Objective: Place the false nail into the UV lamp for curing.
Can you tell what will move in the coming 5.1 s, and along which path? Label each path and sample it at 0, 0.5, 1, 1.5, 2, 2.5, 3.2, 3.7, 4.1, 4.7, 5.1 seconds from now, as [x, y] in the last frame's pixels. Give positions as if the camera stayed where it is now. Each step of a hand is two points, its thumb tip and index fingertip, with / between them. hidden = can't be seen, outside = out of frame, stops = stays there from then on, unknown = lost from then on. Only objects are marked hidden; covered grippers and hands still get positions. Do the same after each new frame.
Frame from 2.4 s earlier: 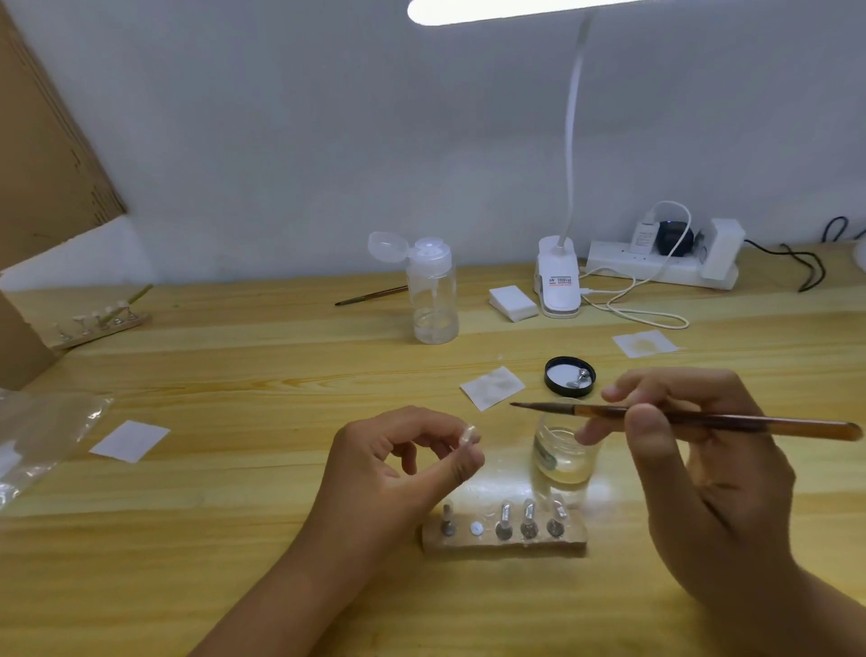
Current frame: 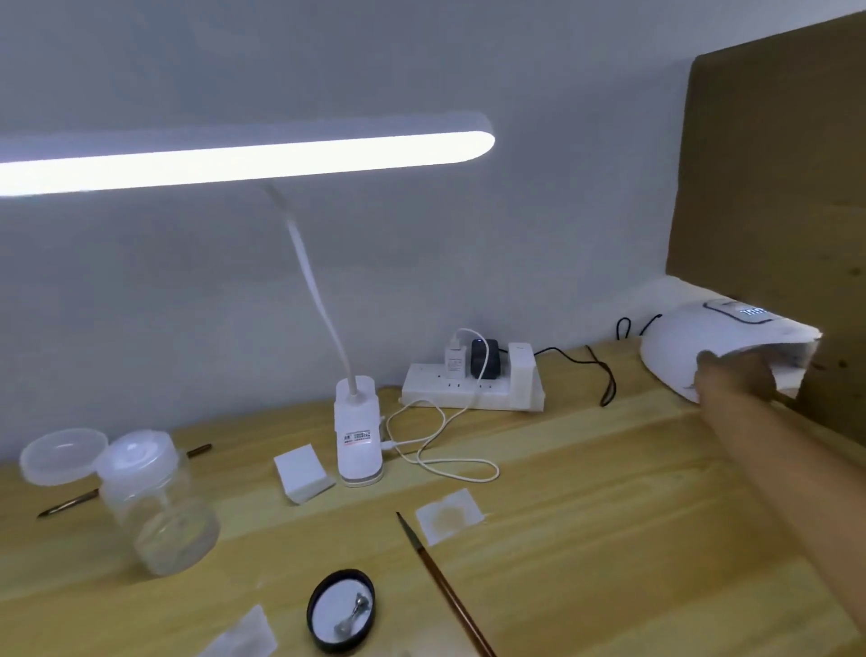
white UV nail lamp: hidden hidden hidden [721, 357] [721, 357] [721, 357] [715, 345] [694, 346] [699, 345] [713, 345] [711, 349]
cardboard strip with false nails: hidden hidden hidden outside [717, 618] [786, 471] [706, 387] stops

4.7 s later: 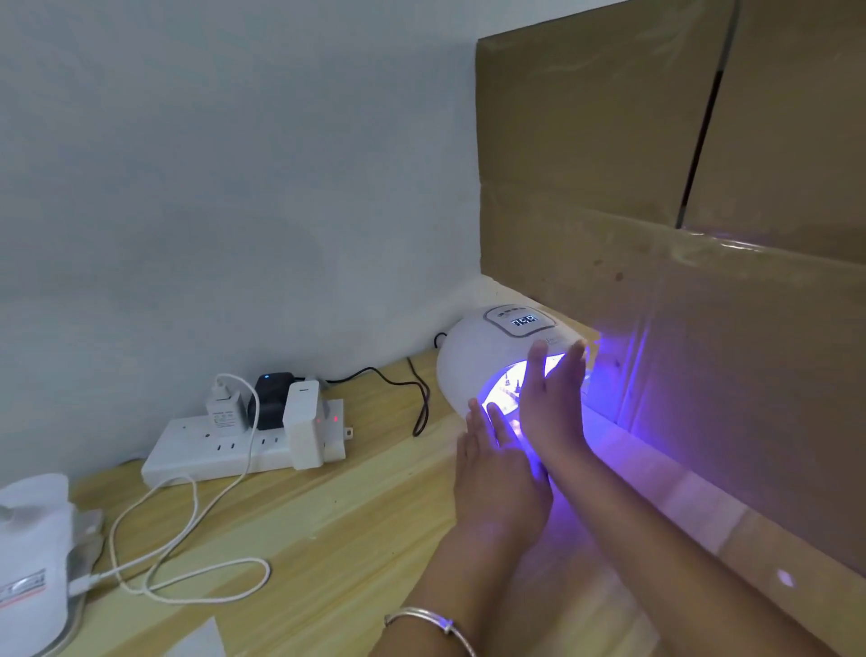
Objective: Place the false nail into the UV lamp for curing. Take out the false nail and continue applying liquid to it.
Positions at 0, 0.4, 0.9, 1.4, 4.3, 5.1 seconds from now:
white UV nail lamp: [511, 359] [512, 361] [508, 354] [503, 363] [505, 375] [505, 375]
left hand: [529, 456]/[485, 399] [513, 449]/[477, 407] [530, 441]/[494, 402] [503, 421]/[470, 387] unknown
right hand: [535, 346]/[577, 341] [567, 383]/[559, 342] [562, 379]/[560, 354] [569, 383]/[563, 324] outside unknown

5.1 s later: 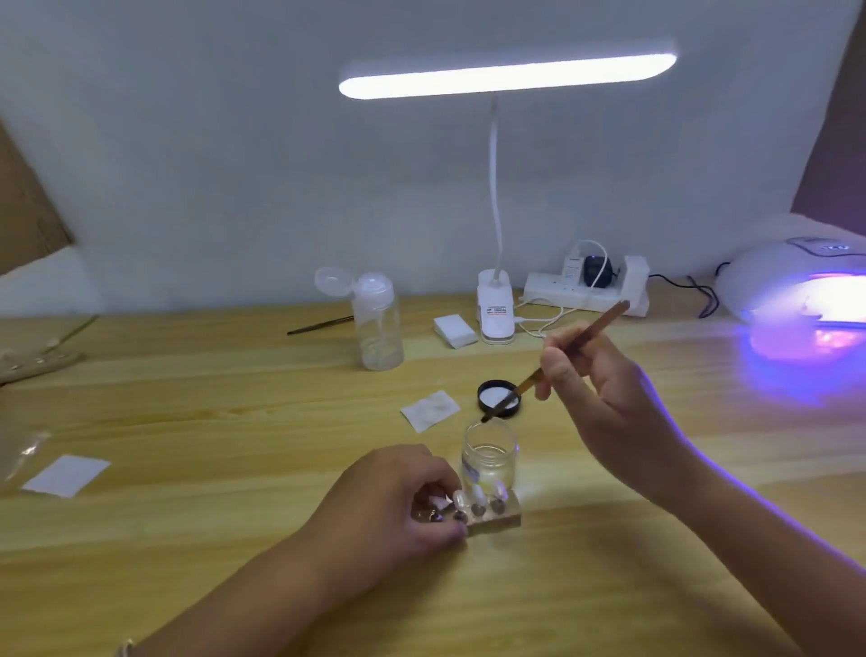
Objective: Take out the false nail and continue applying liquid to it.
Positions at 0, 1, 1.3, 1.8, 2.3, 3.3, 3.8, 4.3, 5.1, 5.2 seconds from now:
brown-handled nail brush: [555, 362] [602, 394] [602, 394] [604, 391] [617, 375] [544, 404] [554, 396] [547, 402] [587, 413] [579, 427]
cardboard strip with false nails: [467, 513] [497, 515] [503, 514] [517, 513] stops
pink false nail on metal stand: hidden [452, 510] [457, 514] [471, 511] [488, 502] [464, 509] [462, 502] [460, 494] [452, 480] [452, 480]
left hand: [472, 527]/[467, 500] [450, 542]/[452, 514] [464, 539]/[450, 521] [486, 545]/[479, 536] [489, 489]/[518, 503] [467, 516]/[469, 519] [465, 511]/[469, 511] [459, 505]/[471, 502] [453, 489]/[460, 483] [450, 489]/[460, 481]
right hand: [539, 352]/[541, 367] [601, 377]/[580, 396] [597, 379]/[585, 389] [601, 368]/[590, 381] [612, 373]/[599, 369] [526, 407]/[527, 407] [538, 401]/[539, 405] [524, 403]/[527, 407] [557, 411]/[561, 414] [545, 424]/[551, 428]

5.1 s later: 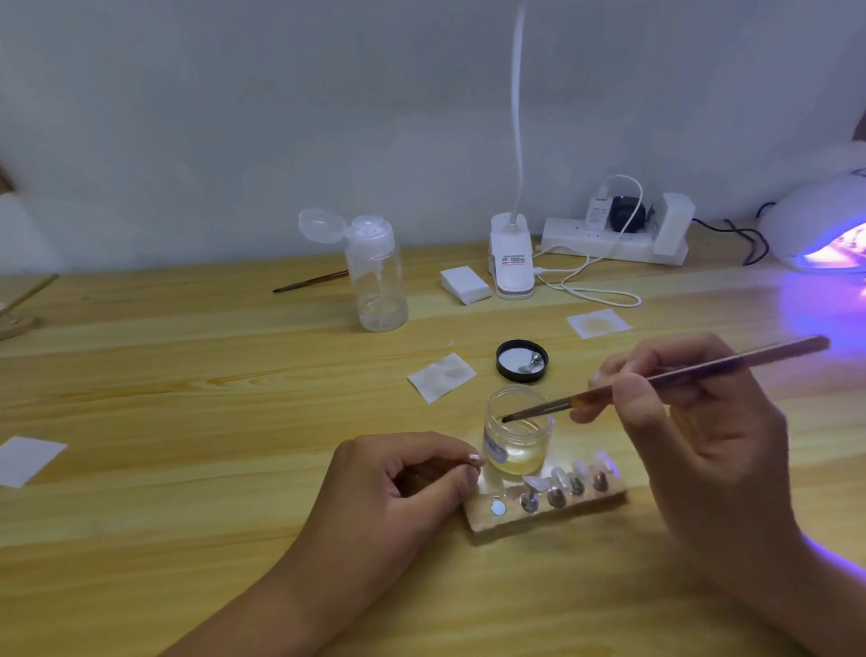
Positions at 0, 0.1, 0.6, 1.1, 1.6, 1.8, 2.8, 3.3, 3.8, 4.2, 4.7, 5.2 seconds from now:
brown-handled nail brush: [666, 381] [651, 400] [661, 380] [663, 374] [661, 375] [661, 374] [663, 376] [664, 374] [661, 376] [659, 377] [676, 368] [567, 381]
pink false nail on metal stand: [475, 461] [474, 461] [506, 496] [504, 501] [504, 501] [504, 501] [504, 501] [504, 501] [504, 501] [504, 501] [504, 501] hidden
left hand: [478, 473]/[487, 467] [473, 471]/[486, 464] [513, 508]/[521, 484] [553, 514]/[535, 486] [544, 500]/[536, 492] [554, 505]/[540, 488] [547, 499]/[545, 481] [548, 492]/[543, 482] [542, 482]/[544, 475] [536, 485]/[543, 484] [532, 479]/[532, 480] [517, 480]/[520, 482]
right hand: [622, 378]/[627, 383] [605, 395]/[614, 400] [624, 367]/[631, 378] [618, 366]/[619, 375] [616, 368]/[616, 376] [615, 369]/[617, 375] [612, 372]/[615, 375] [611, 369]/[613, 375] [610, 373]/[612, 376] [608, 375]/[610, 377] [617, 364]/[609, 364] [547, 392]/[526, 360]

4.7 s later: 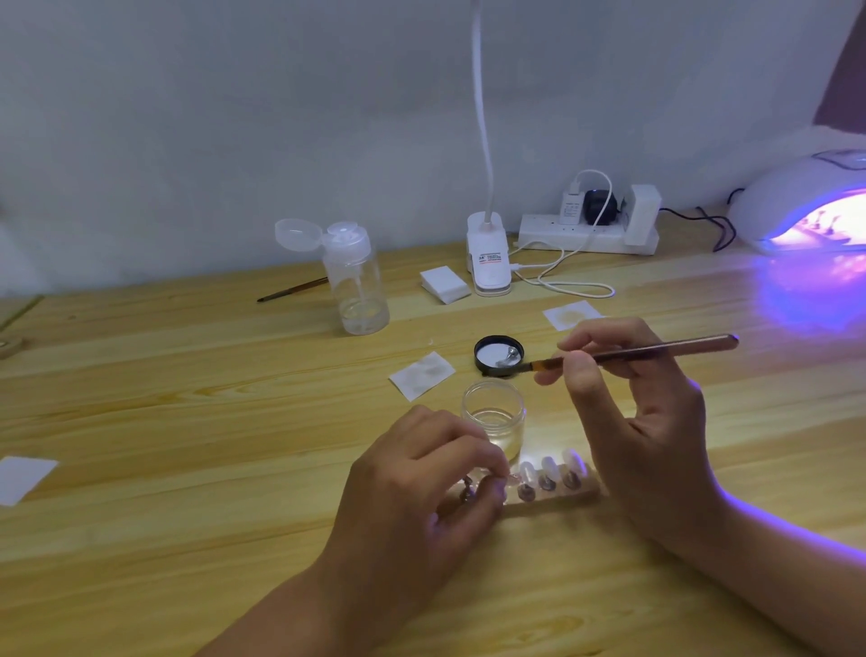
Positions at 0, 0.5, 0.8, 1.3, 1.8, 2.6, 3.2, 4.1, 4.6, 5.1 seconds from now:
brown-handled nail brush: [610, 356] [525, 374] [540, 347] [516, 362] stops
white false nail on metal stand: [501, 485] hidden hidden hidden [492, 448] [479, 450] [495, 474] [501, 483] [493, 476] [490, 476]
left hand: [500, 467]/[501, 468] [488, 469]/[492, 471] [490, 468]/[495, 467] [489, 457]/[492, 458] [483, 444]/[486, 441] [474, 434]/[445, 477] [508, 488]/[484, 490] [513, 488]/[496, 483] [506, 481]/[497, 481] [507, 480]/[502, 478]
right hand: [572, 355]/[564, 356] [514, 385]/[494, 357] [536, 359]/[516, 337] [515, 388]/[496, 340] [517, 407]/[500, 335] [485, 452]/[480, 446] [497, 466]/[493, 467] [503, 492]/[496, 492] [488, 477]/[500, 476] [487, 473]/[507, 480]

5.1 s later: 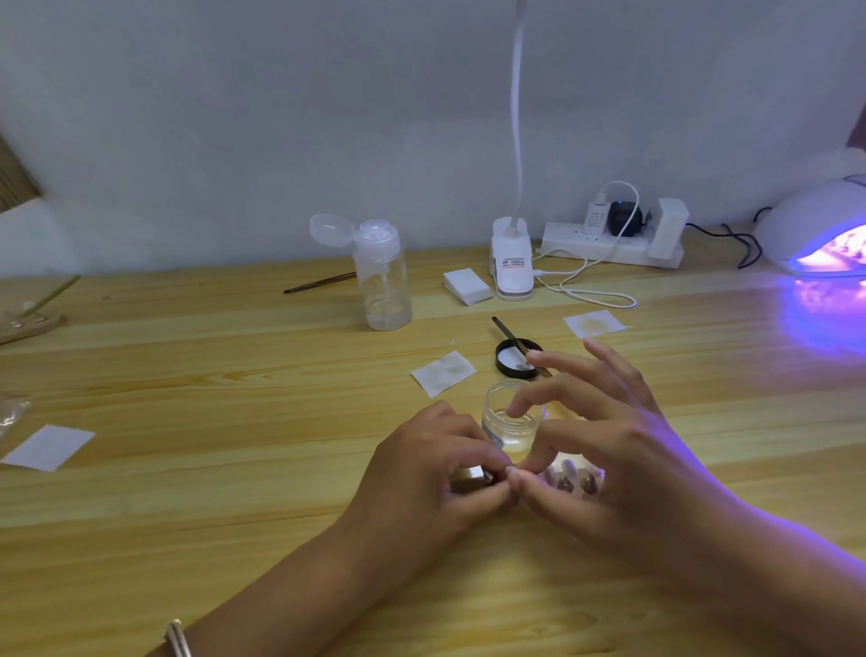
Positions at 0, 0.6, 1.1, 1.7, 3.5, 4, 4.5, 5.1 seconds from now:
brown-handled nail brush: [536, 364] [536, 364] [536, 364] [565, 319] [602, 479] stops
white false nail on metal stand: [511, 473] [512, 471] [523, 481] [508, 462] [471, 427] stops
left hand: [528, 478]/[522, 476] [527, 479]/[519, 475] [530, 481]/[519, 482] [509, 465]/[516, 467] [474, 438]/[484, 429] stops
right hand: [510, 469]/[527, 478] [511, 475]/[526, 487] [591, 332]/[589, 357] [576, 342]/[581, 353] [544, 449]/[534, 443] [542, 453]/[529, 448] [552, 451]/[540, 449] [545, 445]/[531, 443]

